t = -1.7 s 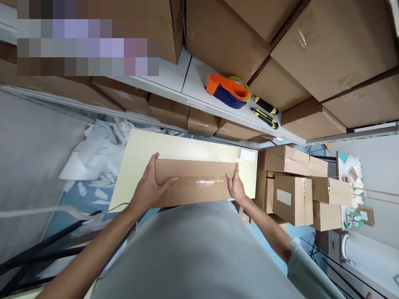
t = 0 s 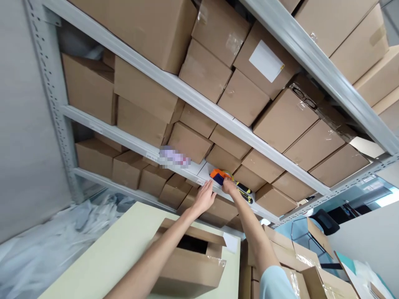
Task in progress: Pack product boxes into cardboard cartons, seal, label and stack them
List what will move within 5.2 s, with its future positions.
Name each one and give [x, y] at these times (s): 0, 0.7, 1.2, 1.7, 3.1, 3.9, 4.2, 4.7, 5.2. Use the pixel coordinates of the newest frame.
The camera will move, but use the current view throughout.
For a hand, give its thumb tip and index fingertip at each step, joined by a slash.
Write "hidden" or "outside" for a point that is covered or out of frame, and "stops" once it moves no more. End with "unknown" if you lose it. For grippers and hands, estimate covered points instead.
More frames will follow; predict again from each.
orange and blue tape dispenser: [219, 177] [215, 200] [202, 224] [185, 246] [168, 287] [150, 287] [165, 283] [187, 231] [193, 224]
left hand: [214, 193]/[214, 180] [203, 217]/[205, 213] [184, 242]/[187, 240] [145, 242]/[152, 223] [118, 286]/[132, 280] [114, 273]/[130, 261] [118, 258]/[131, 252] [143, 235]/[147, 234] [149, 237]/[150, 234]
right hand: [223, 187]/[224, 178] [211, 211]/[211, 203] [189, 239]/[192, 226] [166, 270]/[176, 248] outside outside/[162, 298] outside/[177, 288] [174, 233]/[190, 238] [183, 225]/[197, 229]

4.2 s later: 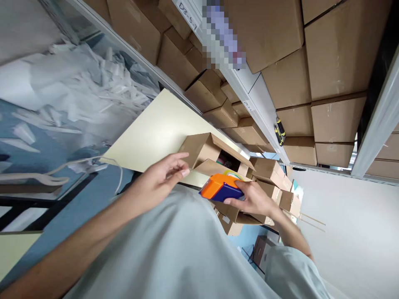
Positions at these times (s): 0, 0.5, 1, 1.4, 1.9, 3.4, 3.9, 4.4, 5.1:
long brown cardboard carton: [212, 156] [212, 156] [212, 156] [212, 156] [212, 156] [223, 169] [214, 162] [210, 161] [206, 160]
orange and blue tape dispenser: [222, 189] [242, 160] [242, 152] [231, 156] [224, 161] [235, 168] [259, 179] [264, 184] [249, 178]
left hand: [191, 167]/[190, 156] [200, 145]/[197, 141] [202, 147]/[201, 143] [193, 147]/[191, 142] [189, 147]/[189, 137] [205, 151]/[200, 146] [198, 149]/[190, 143] unknown
right hand: [221, 202]/[236, 199] [243, 168]/[249, 171] [244, 158]/[250, 162] [232, 161]/[237, 165] [225, 168]/[232, 169] [229, 175]/[235, 175] [259, 186]/[259, 186] [264, 188]/[264, 188] [245, 182]/[246, 182]

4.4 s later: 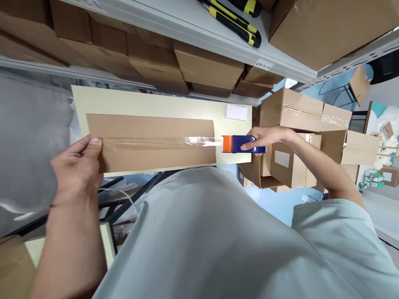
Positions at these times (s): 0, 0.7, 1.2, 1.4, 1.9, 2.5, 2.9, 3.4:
long brown cardboard carton: [158, 142] [156, 142] [147, 145] [147, 145] [147, 145] [147, 145] [153, 141] [161, 143]
orange and blue tape dispenser: [243, 145] [238, 139] [244, 130] [231, 110] outside outside stops
right hand: [241, 153]/[252, 148] [231, 147]/[236, 145] [239, 137]/[247, 130] [232, 120]/[237, 111] outside [158, 24]/outside [208, 132]/[220, 117] [204, 129]/[213, 117]

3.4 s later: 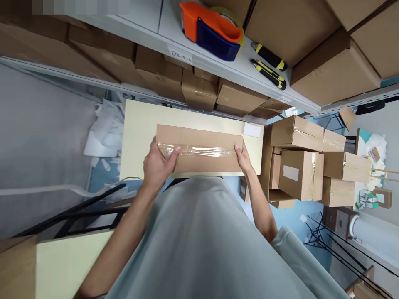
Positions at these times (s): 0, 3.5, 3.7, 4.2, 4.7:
long brown cardboard carton: [201, 151] [199, 143] [198, 145] [199, 142] [196, 145]
left hand: [179, 149]/[157, 137] [153, 144]/[153, 137] [160, 140]/[155, 137] [176, 138]/[154, 131] [199, 143]/[190, 124]

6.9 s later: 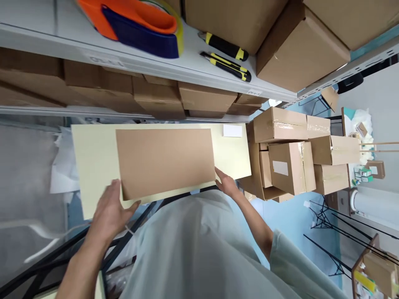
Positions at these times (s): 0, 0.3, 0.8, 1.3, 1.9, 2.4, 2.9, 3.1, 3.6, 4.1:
long brown cardboard carton: [167, 161] [159, 159] stops
white adhesive label: [233, 130] [233, 130] [230, 130] [230, 131] [231, 129] [226, 129] [220, 133] [220, 133] [222, 129] [219, 130]
right hand: [216, 180]/[213, 166] [228, 149]/[226, 143] [237, 135]/[238, 132] [236, 134]/[238, 131] [240, 129]/[238, 131] [226, 136]/[225, 133] [227, 131]/[221, 124] stops

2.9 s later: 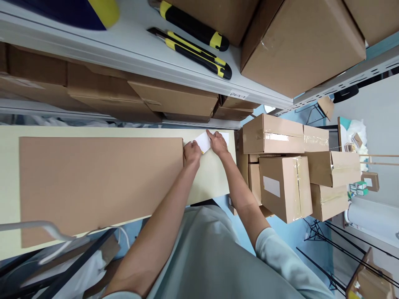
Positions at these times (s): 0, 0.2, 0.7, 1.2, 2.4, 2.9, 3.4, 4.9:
white adhesive label: [203, 142] [203, 142] [205, 137] [202, 138] outside hidden hidden [30, 257]
left hand: [195, 139]/[197, 144] [195, 137]/[198, 142] [198, 133]/[202, 137] unknown
right hand: [212, 139]/[206, 131] [212, 139]/[206, 130] [211, 140]/[205, 130] [212, 142]/[206, 130] outside/[85, 264] unknown

